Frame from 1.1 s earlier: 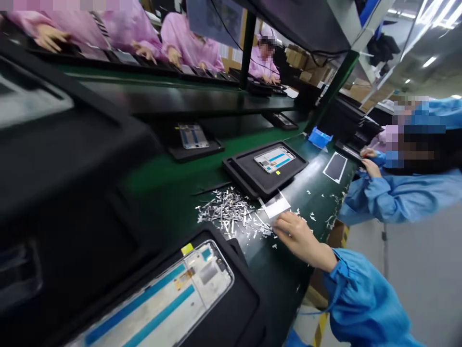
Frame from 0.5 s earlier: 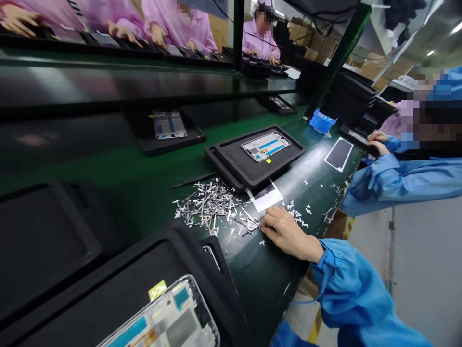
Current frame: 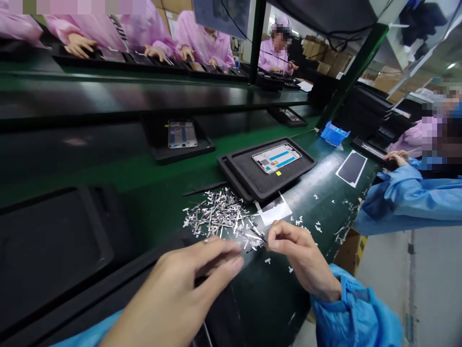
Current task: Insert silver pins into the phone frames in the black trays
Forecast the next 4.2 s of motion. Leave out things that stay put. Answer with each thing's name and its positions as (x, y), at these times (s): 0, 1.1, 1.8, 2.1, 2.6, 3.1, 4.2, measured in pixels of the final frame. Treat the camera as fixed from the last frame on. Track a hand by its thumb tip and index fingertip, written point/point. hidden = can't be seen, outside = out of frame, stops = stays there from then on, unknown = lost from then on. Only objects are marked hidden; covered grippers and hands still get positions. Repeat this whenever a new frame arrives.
thin silver pin strip: (260, 235) (256, 298) outside (129, 338) (137, 330) (144, 327) (148, 324)
right hand: (271, 242)/(272, 247) (255, 285)/(259, 302) (289, 247)/(282, 242) outside outside outside outside

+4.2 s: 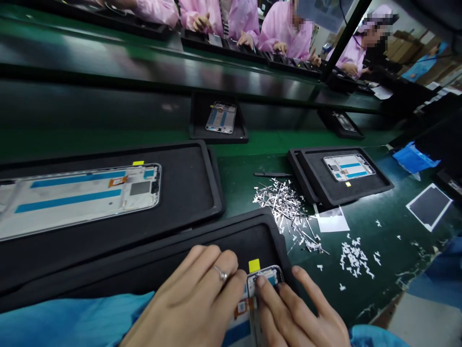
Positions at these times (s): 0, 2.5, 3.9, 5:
black tray with phone frame: (202, 313) (216, 288) (222, 240) (222, 240)

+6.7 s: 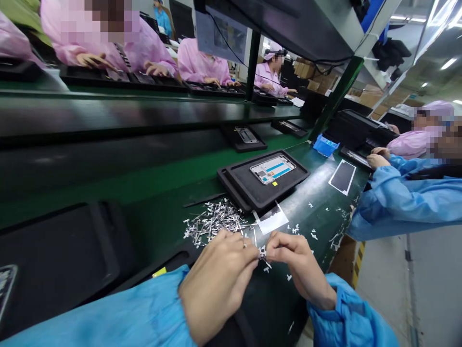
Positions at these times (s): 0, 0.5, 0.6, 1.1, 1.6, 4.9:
thin silver pin strip: (261, 253) (261, 267) (261, 271) (263, 278) (263, 281) outside
left hand: (253, 254)/(258, 271) (254, 263)/(260, 287) (247, 267)/(257, 293) (246, 274)/(257, 298) (251, 280)/(256, 301) outside
right hand: (268, 249)/(271, 265) (266, 266)/(265, 279) (271, 268)/(269, 283) (273, 275)/(272, 289) (270, 274)/(270, 287) outside

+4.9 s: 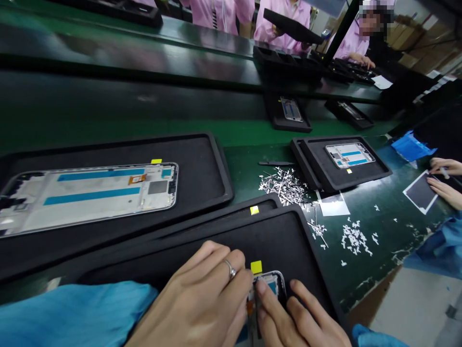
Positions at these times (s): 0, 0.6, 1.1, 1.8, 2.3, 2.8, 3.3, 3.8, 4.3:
left hand: (236, 285)/(246, 305) (237, 282)/(245, 309) (239, 280)/(245, 313) (236, 282)/(249, 297) (234, 289)/(256, 277) (233, 293)/(252, 289) (227, 275)/(238, 297) (231, 268)/(226, 274) (176, 272)/(199, 252)
right hand: (272, 328)/(259, 313) (265, 321)/(257, 308) (282, 309)/(263, 303) (270, 297)/(258, 288) (275, 293)/(261, 290) (278, 297)/(260, 289) (272, 300)/(252, 288) (269, 301)/(250, 289) (262, 304)/(244, 287)

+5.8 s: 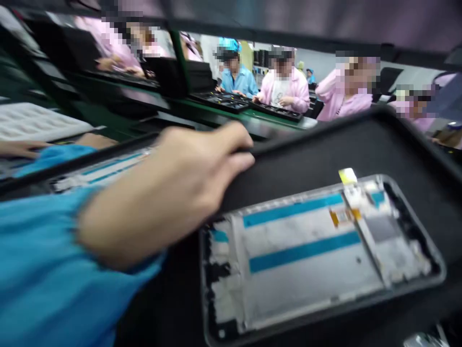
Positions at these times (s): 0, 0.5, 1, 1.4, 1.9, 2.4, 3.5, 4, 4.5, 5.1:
thin silver pin strip: hidden hidden hidden hidden hidden (428, 345) outside outside outside outside

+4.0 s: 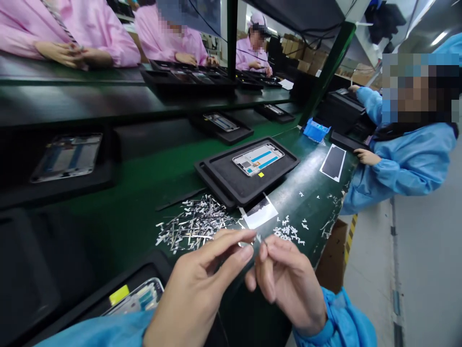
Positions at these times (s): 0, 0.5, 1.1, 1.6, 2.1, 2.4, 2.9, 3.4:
thin silver pin strip: (249, 242) (244, 281) (243, 307) hidden (63, 338) (99, 310) (97, 310) (98, 305)
left hand: (253, 251)/(256, 257) (242, 284)/(247, 294) (230, 317)/(241, 345) unknown
right hand: (265, 246)/(258, 263) (257, 278)/(245, 282) (242, 281)/(247, 299) (289, 246)/(291, 245) outside outside/(116, 345) outside/(104, 346) outside/(109, 343)

